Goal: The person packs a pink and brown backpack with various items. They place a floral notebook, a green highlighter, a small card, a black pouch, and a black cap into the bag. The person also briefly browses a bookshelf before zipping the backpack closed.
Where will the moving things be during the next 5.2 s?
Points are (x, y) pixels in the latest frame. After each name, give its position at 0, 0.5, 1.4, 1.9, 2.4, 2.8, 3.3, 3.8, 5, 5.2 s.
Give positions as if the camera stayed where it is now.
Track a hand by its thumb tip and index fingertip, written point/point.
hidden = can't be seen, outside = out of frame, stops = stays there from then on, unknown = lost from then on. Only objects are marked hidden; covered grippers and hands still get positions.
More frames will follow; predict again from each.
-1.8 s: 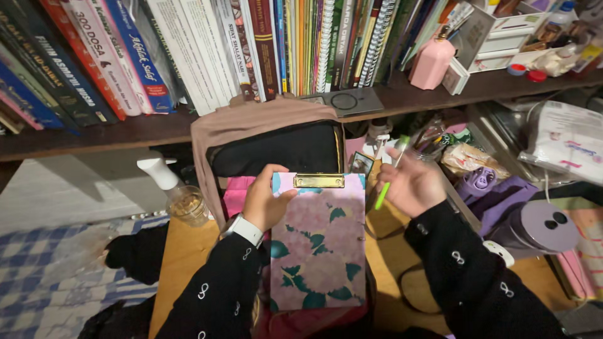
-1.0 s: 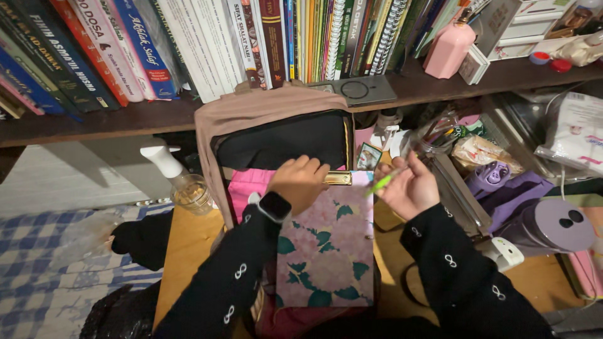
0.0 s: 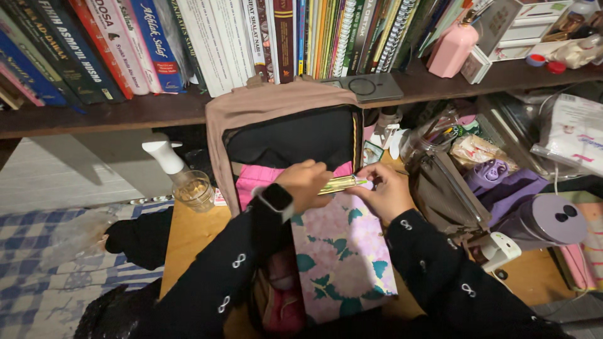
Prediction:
floral clipboard notebook: (342, 249) (341, 248) (339, 249) (339, 252) (340, 261) (377, 211) (315, 167) (276, 210) (279, 211) (274, 193)
green highlighter: (344, 186) (342, 183) (341, 184) (337, 186) (354, 199) (426, 165) (378, 139) (279, 197) (279, 188) (280, 188)
pink and brown backpack: (287, 188) (287, 188) (287, 188) (287, 188) (287, 188) (287, 188) (300, 207) (298, 211) (320, 203) (315, 192)
left hand: (323, 201)/(324, 185) (322, 192)/(322, 179) (318, 194)/(325, 183) (318, 195)/(323, 184) (346, 212)/(348, 189) (274, 190)/(271, 184) (304, 257)/(289, 221) (292, 263)/(284, 237) (271, 253)/(287, 244) (244, 211)/(257, 198)
right hand: (347, 188)/(361, 174) (355, 185)/(356, 177) (357, 182)/(359, 175) (354, 185)/(355, 177) (348, 221)/(348, 190) (405, 182)/(413, 158) (348, 158)/(382, 136) (282, 210)/(287, 186) (290, 203)/(278, 169) (315, 175)/(302, 158)

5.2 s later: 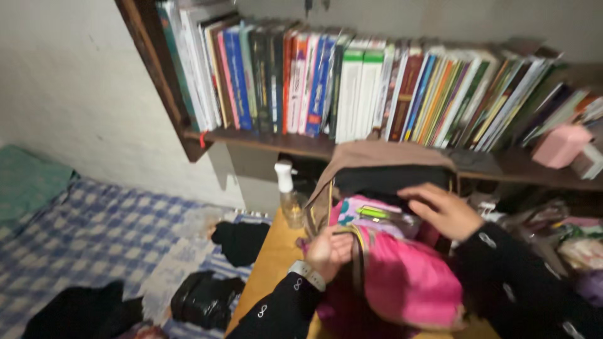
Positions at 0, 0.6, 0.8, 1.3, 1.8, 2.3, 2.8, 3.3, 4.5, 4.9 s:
pink and brown backpack: (391, 240) (378, 233) (381, 230) (329, 178) stops
pink perfume bottle: (562, 146) (562, 146) (562, 146) (562, 146) (562, 146) (572, 140) (590, 150) outside outside outside
white remote control: (588, 162) (588, 162) (588, 162) (588, 162) (588, 162) (588, 157) (597, 162) outside outside outside
left hand: (335, 228)/(346, 222) (386, 203)/(382, 173) (397, 215)/(396, 194) (436, 151)/(445, 133) (547, 125)/(577, 91) (567, 154)/(586, 109) (583, 166)/outside outside outside outside
right hand: (408, 210)/(399, 195) (454, 211)/(435, 183) (447, 202)/(433, 180) (508, 164)/(522, 135) outside (581, 166)/(591, 137) outside outside outside outside

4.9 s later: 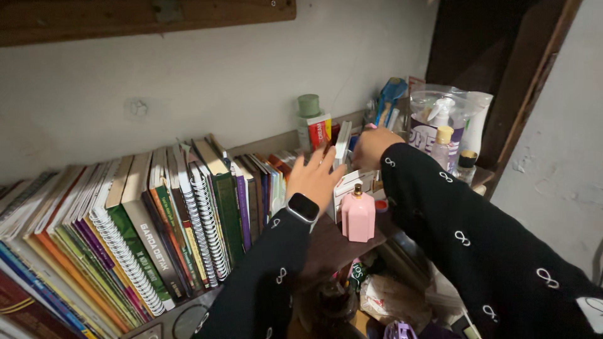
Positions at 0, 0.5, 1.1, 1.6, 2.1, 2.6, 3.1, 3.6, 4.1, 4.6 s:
small card: hidden hidden hidden (374, 142) (338, 154) (278, 291) outside outside outside outside
left hand: (333, 178)/(341, 164) (334, 179)/(341, 163) (332, 182)/(337, 165) (363, 167)/(359, 154) (316, 152)/(316, 142) (276, 301)/(267, 266) outside outside outside outside
right hand: (359, 163)/(363, 161) (355, 159)/(365, 156) (364, 143)/(368, 149) (362, 143)/(364, 155) (377, 147)/(366, 148) (296, 309)/(277, 283) outside outside outside outside

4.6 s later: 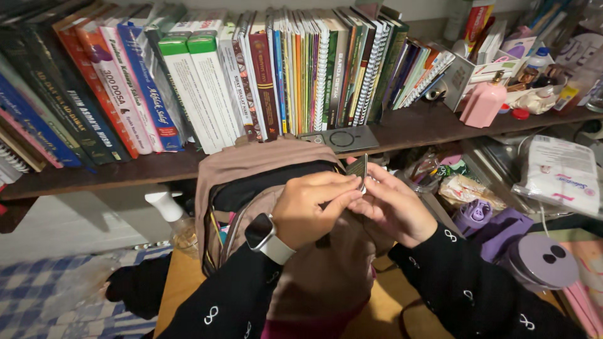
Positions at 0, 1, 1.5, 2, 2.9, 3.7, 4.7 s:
small card: (358, 173) (359, 177) (360, 195) (350, 219) (447, 168) hidden hidden
left hand: (354, 194)/(359, 184) (357, 204)/(355, 185) (359, 240)/(368, 221) (343, 194)/(345, 186) (437, 201)/(451, 182) (443, 76)/(446, 67) (428, 58)/(426, 57)
right hand: (372, 181)/(353, 166) (371, 184)/(352, 171) (373, 211)/(353, 185) (368, 224)/(344, 209) (468, 164)/(443, 162) (524, 56)/(529, 47) (451, 68)/(440, 51)

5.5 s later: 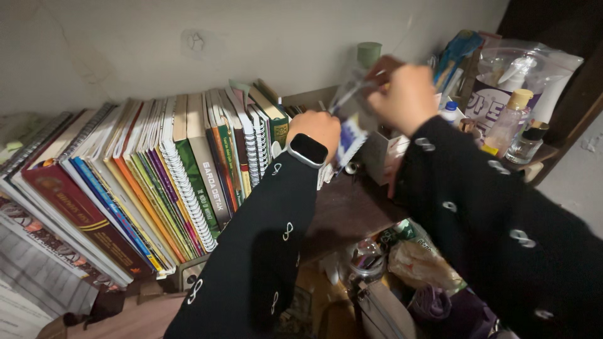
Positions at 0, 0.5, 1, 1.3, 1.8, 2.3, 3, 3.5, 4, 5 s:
small spiral notepad: (351, 122) (343, 146) (340, 145) (346, 146) hidden hidden hidden hidden hidden (327, 155)
left hand: (329, 132)/(329, 130) (343, 136)/(323, 126) (338, 130)/(325, 117) (338, 143)/(339, 133) (349, 151)/(350, 132) (340, 135)/(338, 137) (347, 136)/(347, 123) (259, 154)/(264, 107) (227, 164)/(237, 103) (92, 241)/(74, 159)
right hand: (371, 92)/(370, 82) (358, 143)/(362, 120) (333, 168)/(336, 140) (331, 182)/(323, 174) (342, 181)/(336, 175) (378, 141)/(416, 121) (375, 149)/(402, 133) (335, 146)/(321, 113) (305, 160)/(281, 119) (218, 191)/(199, 139)

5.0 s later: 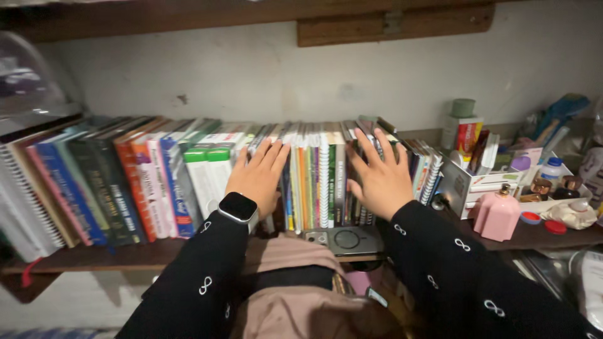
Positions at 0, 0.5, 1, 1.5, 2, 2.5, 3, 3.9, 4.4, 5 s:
pink and brown backpack: (292, 297) (292, 297) outside outside outside outside outside (251, 323) stops
smartphone with gray case: (341, 241) (335, 237) (400, 226) (378, 256) outside outside outside outside outside outside
left hand: (276, 194)/(285, 146) (291, 265)/(296, 244) (279, 322)/(272, 291) outside outside outside outside outside (445, 331)/(438, 319) outside
right hand: (351, 183)/(350, 147) (346, 259)/(344, 234) (389, 246)/(391, 227) (378, 258)/(340, 274) outside outside outside outside outside outside

